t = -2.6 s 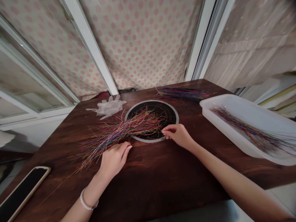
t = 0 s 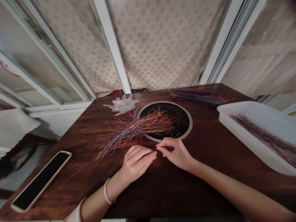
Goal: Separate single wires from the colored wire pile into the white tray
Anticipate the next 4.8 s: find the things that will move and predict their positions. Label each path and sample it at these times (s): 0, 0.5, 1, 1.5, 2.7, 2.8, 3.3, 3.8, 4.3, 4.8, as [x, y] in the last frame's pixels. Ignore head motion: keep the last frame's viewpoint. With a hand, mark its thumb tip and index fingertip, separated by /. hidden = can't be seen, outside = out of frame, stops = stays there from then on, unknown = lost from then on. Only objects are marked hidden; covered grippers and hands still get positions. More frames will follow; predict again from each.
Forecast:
thin blue wire: [156, 150] [157, 154] [158, 156] [158, 154] [158, 154] [157, 155] [157, 155] [158, 151] [157, 151] [162, 156]
left hand: [153, 156]/[156, 154] [155, 156]/[156, 156] [158, 158]/[157, 158] [156, 157]/[156, 160] [154, 157]/[156, 159] [154, 157]/[156, 159] [153, 155]/[156, 156] [153, 153]/[157, 152] [153, 153]/[154, 153] [156, 158]/[159, 160]
right hand: [157, 146]/[157, 150] [161, 155]/[156, 154] [164, 156]/[158, 158] [164, 154]/[163, 156] [161, 155]/[159, 157] [161, 155]/[159, 157] [160, 156]/[159, 159] [161, 155]/[160, 157] [162, 153]/[160, 155] [166, 159]/[165, 161]

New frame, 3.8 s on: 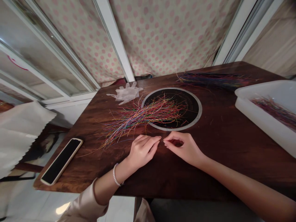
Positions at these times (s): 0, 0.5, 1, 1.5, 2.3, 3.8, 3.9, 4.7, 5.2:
thin blue wire: [162, 139] [161, 139] [166, 144] [165, 152] [165, 141] [160, 140] [160, 141] [164, 145] [162, 144]
left hand: [157, 141]/[161, 140] [157, 141]/[158, 141] [159, 145]/[163, 148] [160, 153]/[160, 144] [155, 146]/[157, 140] [150, 147]/[157, 140] [151, 148]/[158, 144] [159, 144]/[162, 148] [159, 145]/[161, 146]
right hand: [165, 143]/[164, 145] [166, 141]/[165, 143] [170, 147]/[169, 149] [176, 158]/[172, 162] [168, 139]/[169, 142] [183, 120]/[183, 120] [182, 121]/[182, 122] [173, 142]/[166, 144] [167, 143]/[164, 145]

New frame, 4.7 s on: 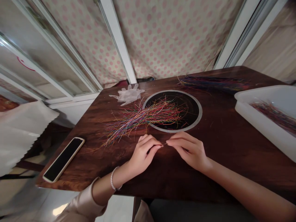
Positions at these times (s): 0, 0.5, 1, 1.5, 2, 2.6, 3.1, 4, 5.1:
thin blue wire: [164, 145] [162, 144] [162, 144] [163, 145] [165, 149] [166, 151] [167, 152] [158, 135] [160, 140]
left hand: [159, 144]/[162, 148] [160, 145]/[161, 146] [157, 145]/[160, 146] [158, 148]/[161, 148] [159, 151]/[162, 151] [160, 153]/[163, 153] [163, 153]/[165, 155] [153, 141]/[154, 150] [158, 146]/[158, 152]
right hand: [173, 143]/[166, 144] [168, 143]/[164, 145] [165, 144]/[164, 145] [167, 145]/[165, 144] [169, 149]/[168, 147] [172, 152]/[172, 152] [176, 154]/[173, 154] [187, 123]/[185, 123] [163, 162]/[153, 140]

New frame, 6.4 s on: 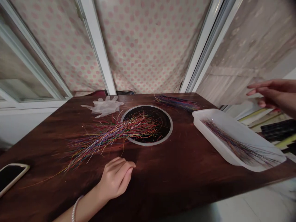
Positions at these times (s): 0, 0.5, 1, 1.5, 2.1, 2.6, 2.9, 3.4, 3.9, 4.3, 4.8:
thin blue wire: [240, 99] [224, 133] hidden hidden hidden hidden hidden hidden hidden hidden hidden
thin red wire: hidden hidden hidden hidden hidden [154, 122] [156, 121] [168, 115] [133, 138] [135, 153] [141, 154]
left hand: [129, 166]/[135, 168] [127, 167]/[133, 170] [128, 167]/[133, 171] [129, 167]/[134, 171] [129, 168]/[134, 172] [130, 168]/[134, 172] [131, 168]/[135, 172] [132, 166]/[135, 170] [129, 157]/[128, 148] [133, 157]/[136, 154] [137, 162]/[140, 163]
right hand: [262, 85]/[248, 88] [214, 125]/[210, 125] [222, 128]/[214, 125] [218, 125]/[215, 119] [159, 126]/[155, 122] [161, 122]/[161, 124] [166, 117]/[166, 118] [188, 104]/[187, 104] [141, 140]/[141, 142] [136, 152]/[136, 155] [142, 147]/[146, 148]

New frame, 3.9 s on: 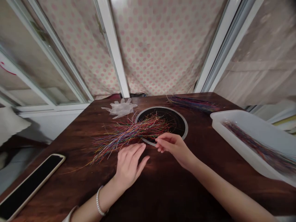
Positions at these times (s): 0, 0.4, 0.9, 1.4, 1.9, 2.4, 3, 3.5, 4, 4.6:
thin red wire: [149, 138] [151, 152] [156, 154] [151, 156] [151, 154] [155, 159] [155, 160] [154, 160] [150, 157] [152, 155]
left hand: [145, 156]/[145, 147] [148, 156]/[151, 154] [153, 162]/[155, 163] [148, 157]/[152, 158] [146, 157]/[150, 158] [147, 160]/[153, 160] [148, 161]/[155, 161] [145, 158]/[153, 161] [143, 153]/[150, 158] [148, 158]/[153, 158]
right hand: [157, 140]/[156, 142] [152, 152]/[151, 154] [157, 147]/[160, 148] [153, 158]/[151, 156] [155, 154]/[155, 152] [156, 151]/[154, 145] [157, 151]/[154, 150] [161, 150]/[158, 153] [162, 151]/[161, 158] [158, 154]/[153, 157]

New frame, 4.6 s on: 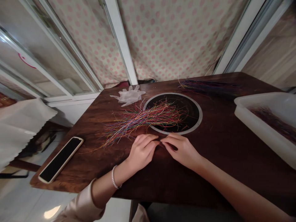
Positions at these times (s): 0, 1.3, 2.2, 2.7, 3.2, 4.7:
right hand: [166, 141]/[160, 144] [164, 142]/[159, 140] [163, 145]/[156, 135] [163, 145]/[158, 133] [162, 142]/[160, 141] [162, 143]/[159, 143]

